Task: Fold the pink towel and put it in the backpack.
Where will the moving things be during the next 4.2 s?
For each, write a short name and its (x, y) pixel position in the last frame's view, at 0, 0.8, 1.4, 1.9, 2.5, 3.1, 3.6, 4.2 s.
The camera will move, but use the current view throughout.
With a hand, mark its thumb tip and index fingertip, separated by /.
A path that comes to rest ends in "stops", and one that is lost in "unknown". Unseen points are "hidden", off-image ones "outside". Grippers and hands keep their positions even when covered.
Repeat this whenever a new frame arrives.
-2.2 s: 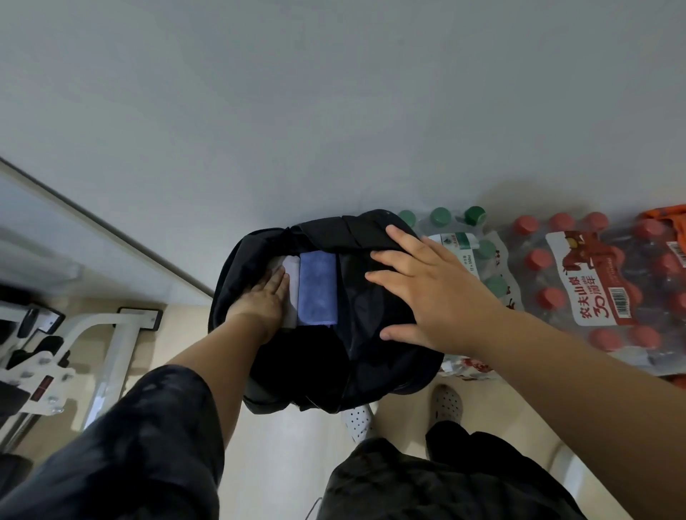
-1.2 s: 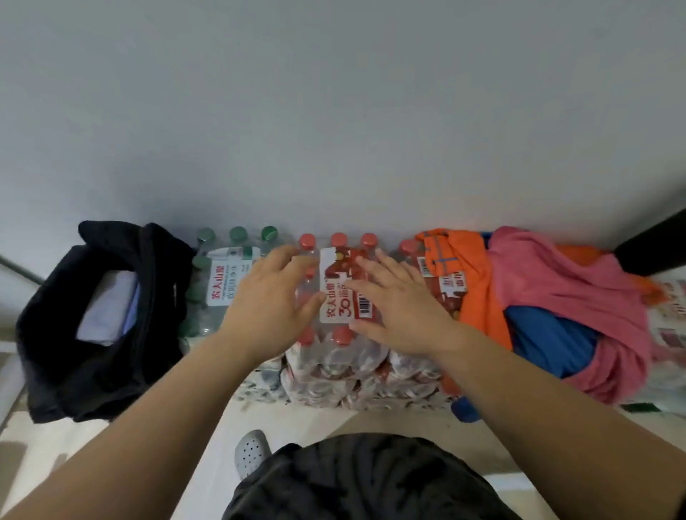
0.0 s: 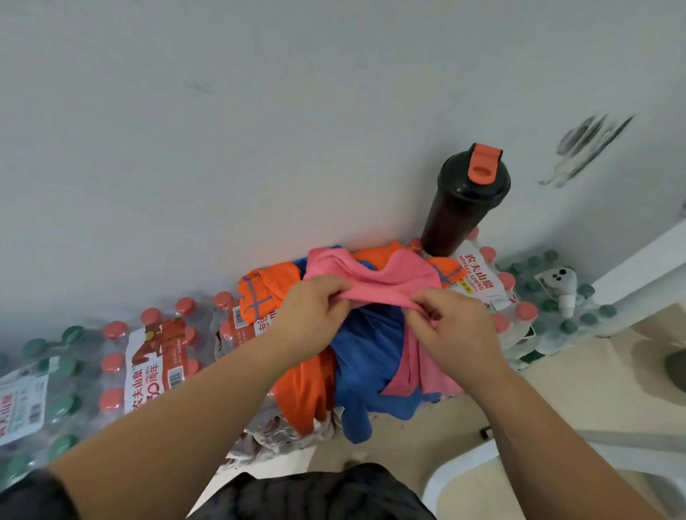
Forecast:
pink towel: (381, 287) outside outside outside (114, 391) (172, 352) (166, 357) (111, 382)
left hand: (340, 302)/(352, 300) (37, 482)/(21, 479) outside outside (38, 308)/(43, 315) (169, 370)/(140, 338) (92, 386)/(75, 364) (52, 409)/(61, 403)
right hand: (410, 310)/(417, 316) (276, 422)/(262, 421) (259, 519)/outside (236, 496)/(259, 474) (289, 245)/(293, 255) (239, 332)/(262, 290) (241, 323)/(258, 285) (151, 396)/(158, 348)

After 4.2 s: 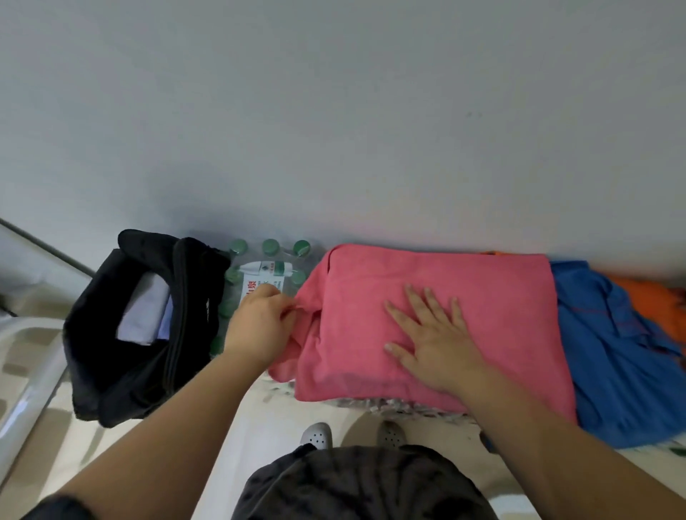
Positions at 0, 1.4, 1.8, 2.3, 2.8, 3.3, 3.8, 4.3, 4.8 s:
pink towel: (413, 327) (383, 333) (405, 339) (448, 329) (483, 333) (474, 333) (468, 326) (465, 321) (365, 310)
left hand: (293, 312)/(295, 309) (248, 326)/(249, 341) (310, 322)/(303, 319) (432, 374)/(441, 346) (487, 384)/(504, 352) (508, 375)/(504, 353) (378, 364)/(363, 383) (375, 379)/(370, 380) (257, 366)/(282, 346)
right hand: (386, 341)/(389, 297) (309, 247)/(307, 229) (353, 225)/(345, 218) (423, 287)/(421, 266) (485, 261)/(480, 243) (489, 300)/(505, 269) (378, 294)/(373, 264) (353, 288)/(375, 256) (257, 270)/(287, 237)

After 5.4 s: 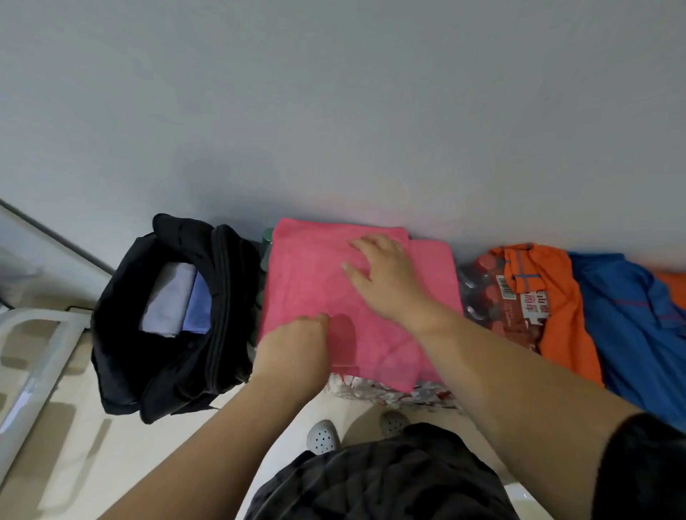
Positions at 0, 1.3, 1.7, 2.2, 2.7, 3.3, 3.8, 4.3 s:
pink towel: (354, 306) (366, 303) (417, 292) (397, 305) (390, 306) (383, 322) (381, 334) (382, 334)
left hand: (315, 343)/(323, 329) (402, 367)/(403, 368) (434, 373)/(441, 371) (463, 373)/(460, 375) (393, 315)/(351, 282) (352, 381)/(326, 336) (322, 294)/(320, 269) (305, 283)/(305, 286)
right hand: (343, 263)/(353, 249) (400, 272)/(396, 243) (440, 217)/(436, 203) (443, 269)/(435, 255) (398, 310)/(400, 264) (404, 370)/(413, 308) (449, 290)/(449, 267) (441, 291)/(444, 288)

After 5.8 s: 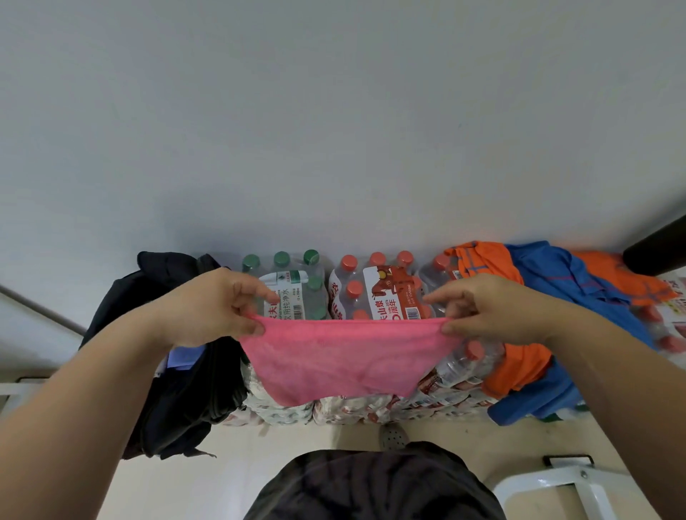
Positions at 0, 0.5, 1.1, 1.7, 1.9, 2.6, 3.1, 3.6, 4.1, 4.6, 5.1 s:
pink towel: (345, 356) (347, 321) (350, 275) (351, 301) (351, 303) (354, 307) (350, 306) (348, 309) (352, 311) (352, 311) (335, 305)
left hand: (261, 333)/(274, 313) (270, 268)/(277, 270) (276, 230)/(280, 225) (289, 337)/(294, 341) (289, 337)/(289, 344) (337, 321)/(314, 278) (300, 320)/(290, 291) (302, 316)/(295, 284) (298, 308)/(298, 280) (294, 313)/(294, 288) (274, 299)/(277, 266)
right hand: (439, 330)/(423, 311) (411, 259)/(406, 261) (406, 220)/(407, 225) (424, 315)/(423, 314) (417, 323)/(428, 326) (374, 311)/(382, 271) (346, 304)/(351, 263) (344, 310)/(350, 270) (350, 315)/(357, 276) (348, 315)/(353, 276) (323, 314)/(328, 278)

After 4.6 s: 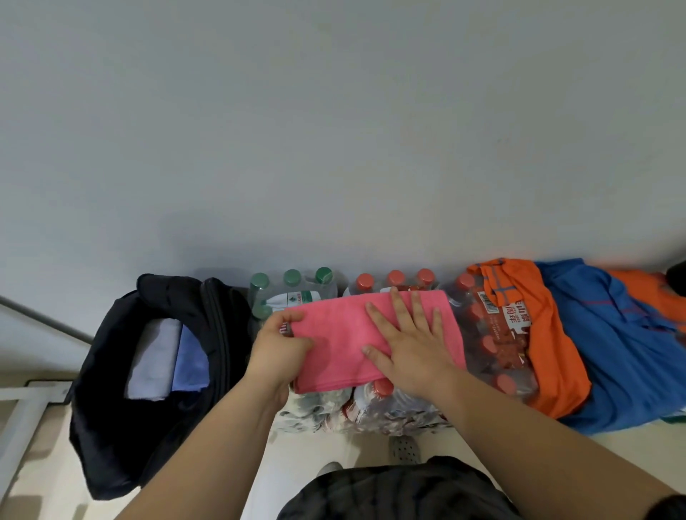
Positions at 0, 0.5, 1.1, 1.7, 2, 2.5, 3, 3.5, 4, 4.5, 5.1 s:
pink towel: (370, 341) (351, 335) (417, 320) (424, 324) (414, 330) (408, 331) (403, 337) (405, 333) (403, 317) (406, 310) (423, 313)
left hand: (306, 344)/(306, 315) (285, 331)/(288, 294) (419, 319)/(422, 276) (418, 324)/(415, 296) (441, 332)/(414, 296) (408, 323)/(373, 291) (386, 338)/(357, 294) (399, 333)/(382, 283) (387, 297)/(379, 285) (407, 352)/(390, 299) (420, 313)/(411, 276)
right hand: (365, 345)/(370, 301) (337, 344)/(342, 302) (439, 311)/(424, 291) (448, 317)/(440, 331) (450, 329)/(440, 327) (425, 326)/(405, 301) (433, 347)/(419, 319) (426, 315)/(420, 272) (415, 303)/(415, 284) (432, 345)/(419, 303) (436, 309)/(431, 281)

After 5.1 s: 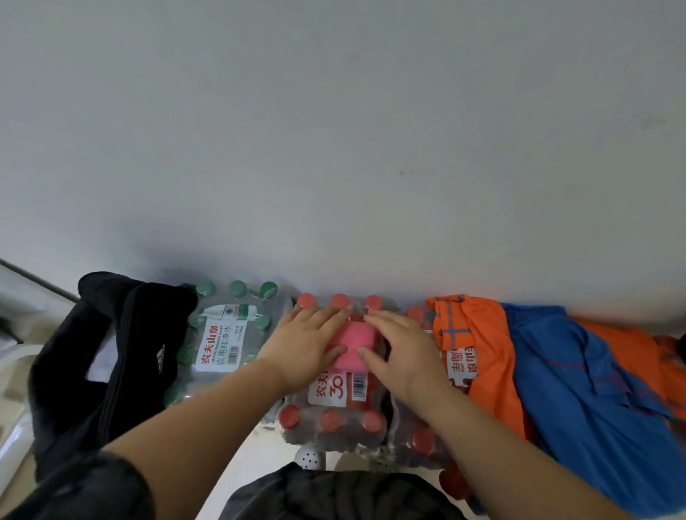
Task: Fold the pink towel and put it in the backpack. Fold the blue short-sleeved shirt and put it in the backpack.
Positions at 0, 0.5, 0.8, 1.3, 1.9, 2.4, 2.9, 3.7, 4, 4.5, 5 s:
pink towel: (348, 345) (318, 364) (241, 374) (26, 376) (149, 337) (153, 342) (134, 338) hidden hidden hidden hidden
blue short-sleeved shirt: (590, 402) (590, 402) (590, 402) (590, 402) (590, 402) (590, 402) (590, 402) (590, 402) (590, 402) (614, 444) outside
left hand: (346, 345)/(348, 303) (331, 362)/(335, 293) (240, 374)/(243, 310) (30, 363)/(35, 345) (146, 346)/(156, 316) (155, 352)/(162, 317) (135, 339)/(146, 324) (406, 382)/(400, 344) (521, 405)/(506, 350) (543, 351)/(541, 337) (624, 377)/(628, 378)
right hand: (358, 345)/(365, 312) (343, 351)/(332, 309) (263, 334)/(255, 303) (82, 376)/(97, 325) (98, 364)/(123, 306) (114, 364)/(132, 306) (115, 360)/(127, 317) (453, 388)/(455, 351) (590, 398)/(612, 365) (664, 387)/(663, 390) outside

